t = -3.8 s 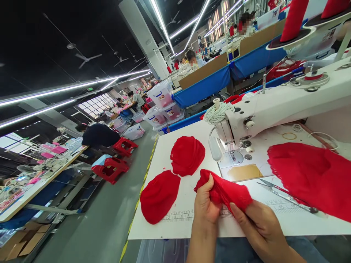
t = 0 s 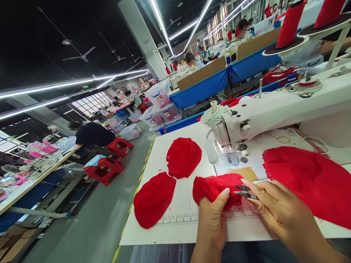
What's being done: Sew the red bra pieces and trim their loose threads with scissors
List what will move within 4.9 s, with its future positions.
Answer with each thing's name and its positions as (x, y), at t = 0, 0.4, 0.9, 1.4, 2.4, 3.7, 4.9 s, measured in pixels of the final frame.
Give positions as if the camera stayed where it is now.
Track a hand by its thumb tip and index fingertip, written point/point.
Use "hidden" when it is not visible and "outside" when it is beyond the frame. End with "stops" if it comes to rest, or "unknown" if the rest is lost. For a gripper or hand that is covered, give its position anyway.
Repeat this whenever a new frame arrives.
red lace-trimmed bra cup piece: (217, 188) (217, 187) (220, 190) (230, 190) (237, 187) (231, 197) (238, 211)
metal thread snips: (256, 196) (264, 192) (268, 195) (270, 192) (286, 188) (274, 178) (274, 178)
left hand: (230, 186)/(225, 178) (227, 185)/(220, 179) (233, 190)/(229, 183) (202, 180)/(205, 177) (202, 184)/(203, 182) (219, 196)/(224, 191) (217, 188)/(224, 194)
right hand: (252, 196)/(239, 177) (254, 194)/(246, 181) (250, 189)/(245, 182) (252, 184)/(260, 191) (265, 182)/(281, 188) (244, 184)/(245, 193) (256, 189)/(250, 188)

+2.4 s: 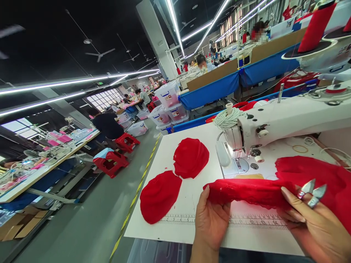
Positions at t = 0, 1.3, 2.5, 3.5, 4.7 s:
red lace-trimmed bra cup piece: (248, 193) (241, 202) (248, 217) (255, 216) (256, 211)
metal thread snips: (307, 199) (294, 187) (294, 187) (294, 187) (286, 173)
left hand: (209, 186)/(211, 183) (229, 199)/(233, 195) (226, 192)/(234, 198) (244, 179)/(244, 189) (248, 185)/(244, 181)
right hand: (280, 190)/(297, 199) (256, 190)/(256, 200) (269, 197)/(263, 195) (258, 181)/(251, 176) (300, 181)/(289, 177)

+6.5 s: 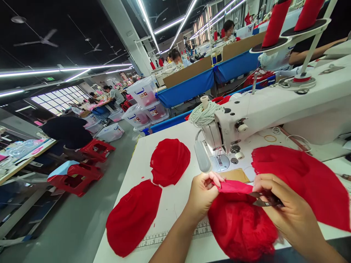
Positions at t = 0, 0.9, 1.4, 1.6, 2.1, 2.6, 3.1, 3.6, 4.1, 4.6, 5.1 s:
metal thread snips: (269, 200) (282, 196) (276, 194) (267, 195) (257, 215) (277, 196) (261, 187) (256, 193) (249, 196) (243, 195) (245, 197)
left hand: (225, 188)/(220, 188) (224, 190)/(227, 187) (238, 189)/(230, 189) (242, 193)/(233, 188) (234, 186)/(233, 187) (237, 201)/(223, 189) (234, 185)/(225, 187) (232, 183)/(226, 184) (234, 185)/(227, 186) (233, 185)/(231, 186) (232, 186)/(230, 187)
right hand: (259, 194)/(254, 195) (262, 192)/(267, 198) (252, 187)/(252, 183) (248, 185)/(247, 184) (232, 206)/(232, 187) (245, 188)/(239, 188) (244, 181)/(242, 178) (251, 200)/(240, 182) (250, 205)/(237, 184) (248, 206)/(235, 189) (248, 207)/(236, 189)

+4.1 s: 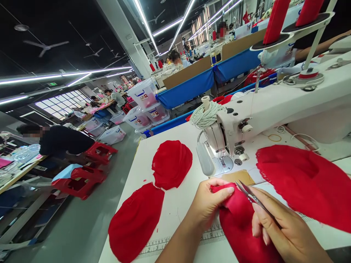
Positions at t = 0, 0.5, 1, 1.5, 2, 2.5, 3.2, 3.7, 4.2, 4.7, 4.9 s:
red lace-trimmed bra cup piece: (243, 223) (243, 223) (243, 224) (246, 227) (247, 228) (245, 230) (246, 228) (244, 233) (245, 234) (244, 232) (243, 231)
metal thread snips: (257, 202) (252, 201) (256, 204) (249, 203) (261, 199) (260, 200) (265, 191) (251, 196) (261, 202) (274, 200) (280, 202)
left hand: (240, 189)/(231, 189) (238, 189)/(236, 189) (237, 189)/(235, 190) (244, 195)/(238, 199) (244, 194)/(242, 196) (245, 198)/(242, 202) (244, 196)/(243, 197) (243, 200)/(240, 205) (250, 209)/(234, 201) (249, 214)/(233, 198) (240, 194)/(235, 196)
right hand: (257, 210)/(242, 187) (255, 211)/(240, 192) (255, 212)/(241, 192) (251, 200)/(240, 192) (244, 198)/(246, 198) (247, 191)/(247, 195) (251, 184)/(249, 193) (245, 190)/(248, 197) (248, 196)/(248, 204) (270, 197)/(260, 194) (271, 199)/(264, 195)

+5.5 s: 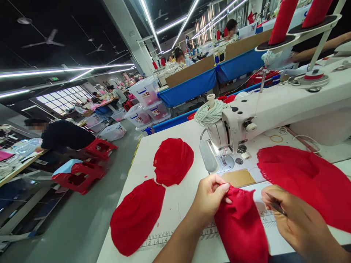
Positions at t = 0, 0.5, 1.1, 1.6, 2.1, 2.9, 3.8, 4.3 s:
red lace-trimmed bra cup piece: (241, 224) (241, 220) (241, 219) (241, 220) (241, 216) (241, 204) (240, 206) (244, 212)
metal thread snips: (277, 207) (280, 205) (272, 200) (273, 190) (263, 187) (275, 204) (272, 214) (272, 190)
left hand: (233, 185)/(227, 190) (242, 188)/(233, 187) (236, 181)/(231, 189) (241, 186)/(230, 189) (230, 177)/(220, 183) (224, 186)/(230, 196) (220, 187)/(222, 196) (229, 182)/(233, 189)
right hand: (276, 198)/(261, 197) (267, 198)/(261, 198) (260, 195)/(256, 195) (257, 189)/(250, 179) (247, 185)/(250, 194) (265, 194)/(262, 198) (262, 205)/(256, 207) (258, 185)/(253, 185)

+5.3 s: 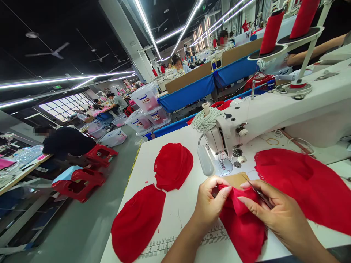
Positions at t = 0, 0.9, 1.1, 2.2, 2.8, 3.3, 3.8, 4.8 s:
metal thread snips: (260, 194) (258, 192) (257, 193) (258, 192) (256, 195) (260, 192) (273, 187) (249, 194)
left hand: (231, 187)/(229, 192) (235, 193)/(232, 192) (232, 190)/(229, 194) (236, 189)/(229, 188) (234, 187)/(225, 191) (233, 185)/(226, 193) (236, 192)/(228, 195) (239, 195)/(235, 194)
right hand: (240, 195)/(241, 189) (242, 190)/(241, 192) (239, 192)/(238, 191) (241, 190)/(241, 195) (239, 191)/(238, 195) (244, 190)/(245, 195) (254, 181)/(255, 189) (243, 189)/(239, 192)

